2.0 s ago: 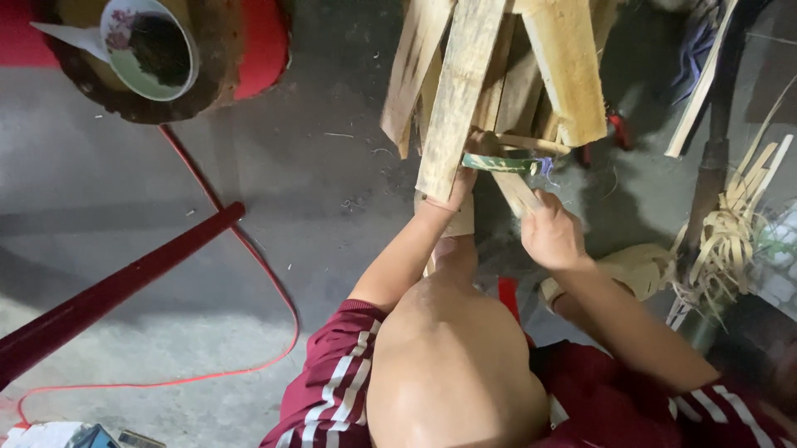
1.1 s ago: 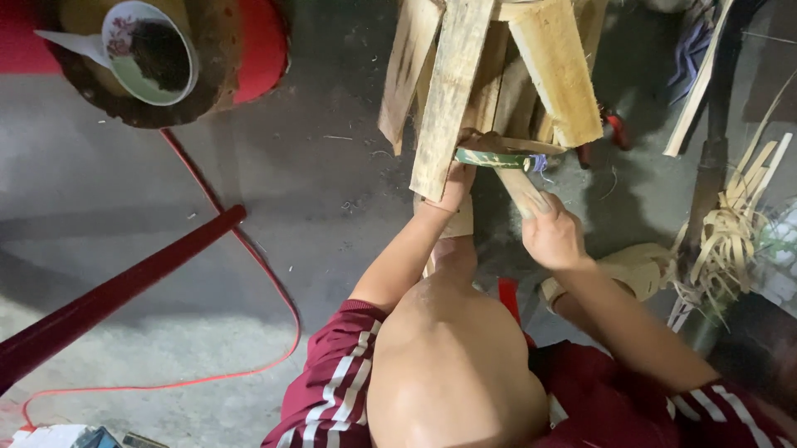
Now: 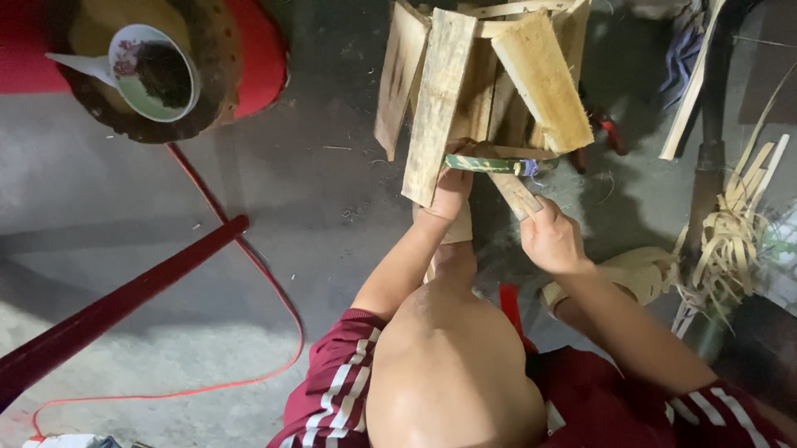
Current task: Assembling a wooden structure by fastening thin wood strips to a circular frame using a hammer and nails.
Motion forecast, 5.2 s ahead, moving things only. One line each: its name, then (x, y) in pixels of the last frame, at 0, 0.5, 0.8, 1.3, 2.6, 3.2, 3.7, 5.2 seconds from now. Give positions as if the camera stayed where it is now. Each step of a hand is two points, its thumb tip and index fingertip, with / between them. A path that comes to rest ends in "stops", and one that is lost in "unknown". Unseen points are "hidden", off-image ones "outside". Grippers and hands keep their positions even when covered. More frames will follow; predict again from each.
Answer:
claw hammer with wooden handle: (524, 202) (534, 195) (520, 196) (534, 199) (536, 201) (522, 196) (531, 198) (621, 208)
left hand: (474, 153)/(472, 138) (472, 160)/(467, 148) (477, 161)/(470, 155) (473, 161)/(467, 164) (466, 157)/(465, 158) (464, 159)/(461, 158) (467, 156)/(464, 153) (454, 165)/(457, 170)
right hand: (526, 214)/(534, 198) (531, 209)/(543, 203) (520, 211)/(534, 209) (521, 213)/(535, 205) (518, 212)/(534, 214) (517, 211)/(527, 211) (519, 208)/(531, 208) (603, 206)/(611, 194)

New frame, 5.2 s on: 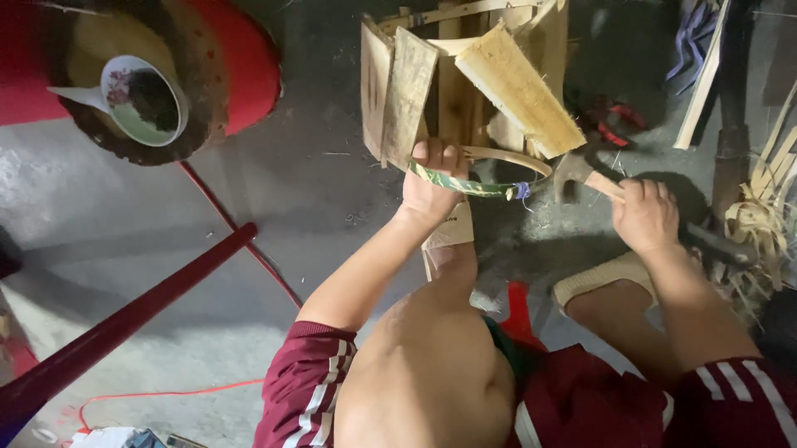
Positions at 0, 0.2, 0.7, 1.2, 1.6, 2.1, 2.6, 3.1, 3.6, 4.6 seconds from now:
wooden slat frame with bamboo hoops: (468, 95) (468, 95) (469, 95) (470, 93) (472, 93) (476, 95) (474, 95) (475, 95) (473, 93) (481, 79)
claw hammer with wooden handle: (635, 202) (630, 200) (642, 206) (642, 206) (642, 206) (642, 206) (642, 206) (640, 202) (612, 217) (524, 207)
left hand: (453, 165)/(456, 170) (447, 164)/(452, 169) (458, 158)/(458, 157) (464, 158)/(466, 151) (467, 154)/(465, 150) (473, 148)/(467, 148) (472, 152)/(467, 149) (469, 155)/(468, 157) (471, 153)/(465, 155) (474, 147)/(468, 148)
right hand: (616, 199)/(625, 186) (585, 187)/(605, 169) (535, 158)/(529, 163) (534, 162)/(530, 159) (542, 162)/(534, 158) (542, 162)/(534, 161) (537, 170)/(532, 156) (591, 200)/(607, 172) (602, 204)/(613, 199) (511, 202)/(515, 204)

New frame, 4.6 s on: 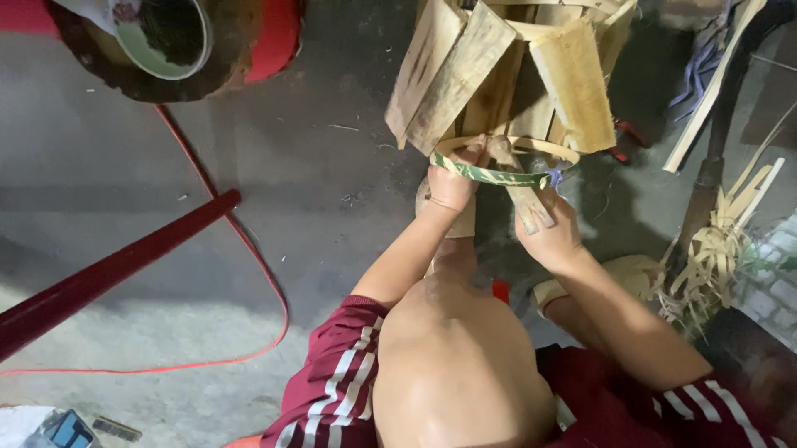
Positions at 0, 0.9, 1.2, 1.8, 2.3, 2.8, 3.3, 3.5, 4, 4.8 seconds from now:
claw hammer with wooden handle: (530, 207) (524, 198) (521, 197) (527, 194) (524, 194) (539, 207) (538, 205) (532, 202) (528, 189) (528, 189)
left hand: (487, 141)/(481, 142) (484, 148)/(480, 146) (480, 145)/(477, 148) (480, 144)/(476, 148) (486, 144)/(475, 152) (483, 142)/(476, 148) (474, 174)/(478, 155) (469, 176)/(472, 162) (468, 181)/(471, 178) (486, 188)/(472, 170)
right hand: (516, 200)/(522, 203) (515, 198)/(524, 198) (508, 190)/(511, 190) (508, 191)/(516, 188) (505, 189)/(513, 186) (524, 197)/(530, 188) (516, 195)/(529, 185) (514, 194)/(526, 189) (509, 182)/(521, 187) (513, 183)/(522, 188)

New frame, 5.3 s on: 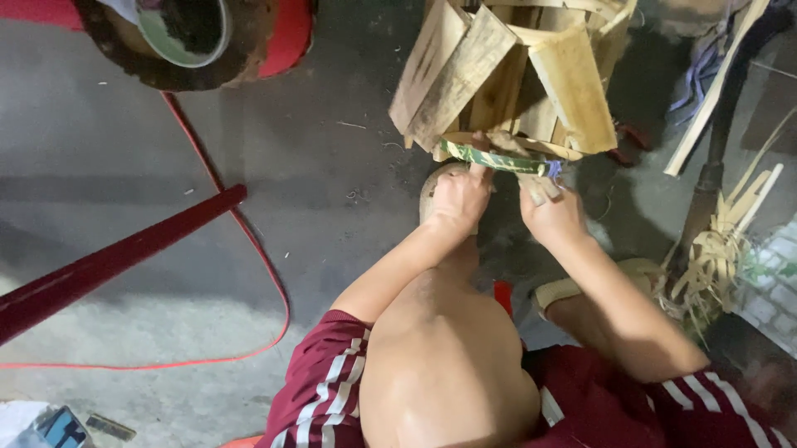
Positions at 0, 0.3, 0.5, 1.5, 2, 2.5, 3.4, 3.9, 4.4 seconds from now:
claw hammer with wooden handle: (538, 187) (537, 191) (545, 183) (543, 187) (555, 192) (551, 193) (553, 189) (583, 233) (615, 220)
left hand: (488, 181)/(484, 175) (478, 179)/(483, 171) (481, 180)/(484, 171) (480, 179)/(480, 172) (483, 180)/(479, 177) (477, 182)/(478, 177) (475, 180)/(476, 184) (488, 152)/(490, 135) (483, 147)/(486, 143)
right hand: (518, 179)/(528, 188) (511, 180)/(526, 180) (515, 179)/(531, 181) (522, 179)/(534, 183) (528, 178)/(545, 176) (522, 176)/(537, 179) (523, 177)/(534, 186) (566, 227)/(580, 212) (565, 211)/(582, 204)

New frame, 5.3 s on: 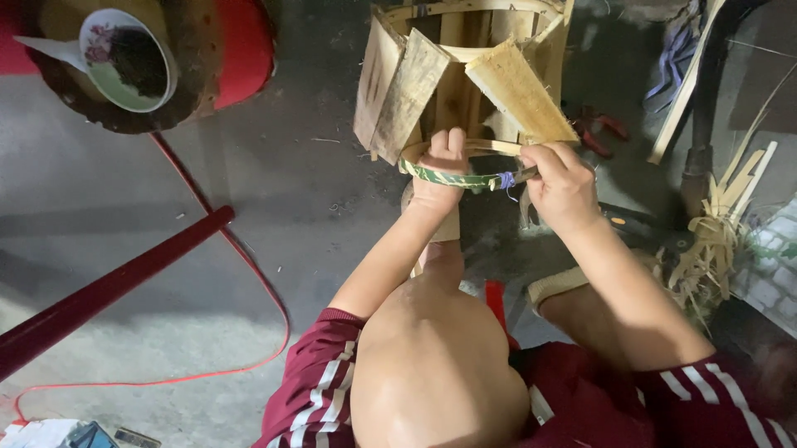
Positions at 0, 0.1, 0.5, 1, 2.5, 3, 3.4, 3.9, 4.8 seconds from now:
claw hammer with wooden handle: (610, 220) (610, 220) (610, 220) (610, 220) (583, 219) (527, 231) (498, 197) (488, 192) (474, 191)
left hand: (457, 153)/(456, 143) (459, 153)/(456, 143) (457, 162)/(452, 146) (457, 151)/(454, 137) (442, 172)/(449, 151) (442, 185)/(445, 184) (445, 184)/(446, 186) (455, 178)/(447, 164) (455, 179)/(452, 177)
right hand: (530, 157)/(521, 158) (530, 158)/(522, 158) (535, 164)/(522, 158) (531, 158)/(523, 159) (570, 217)/(574, 201) (517, 231)/(515, 225) (494, 189)/(503, 188) (500, 190)/(509, 193) (494, 186)/(502, 192)

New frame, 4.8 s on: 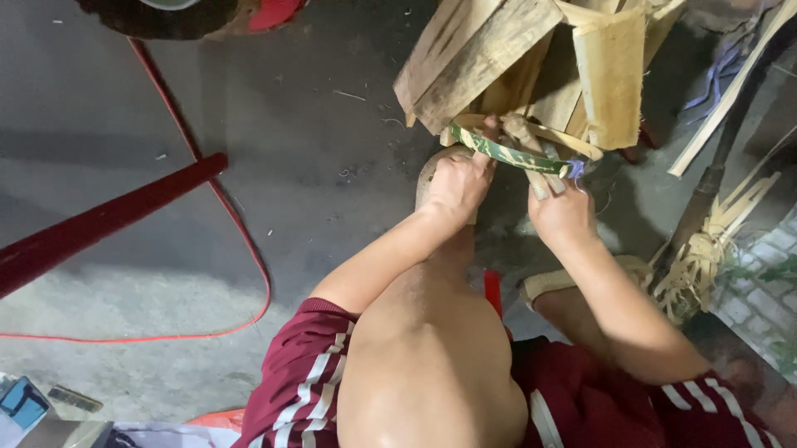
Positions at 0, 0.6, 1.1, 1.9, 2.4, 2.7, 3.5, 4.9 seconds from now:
wooden slat frame with bamboo hoops: (530, 62) (530, 63) (528, 63) (515, 68) (523, 61) (520, 62) (519, 67) (541, 68)
claw hammer with wooden handle: (544, 182) (550, 185) (631, 247) (700, 201) stops
left hand: (489, 165)/(485, 162) (490, 164)/(482, 159) (475, 173)/(472, 179) (482, 143)/(474, 140) (482, 141)/(478, 140) (480, 144)/(472, 149) (381, 102)/(387, 98) (426, 94)/(444, 98)
right hand: (532, 178)/(539, 186) (527, 178)/(536, 190) (597, 224)/(605, 212) (552, 163)/(587, 133) (554, 155)/(589, 126) (550, 154)/(583, 130) (624, 155)/(637, 113) (658, 79)/(634, 52)

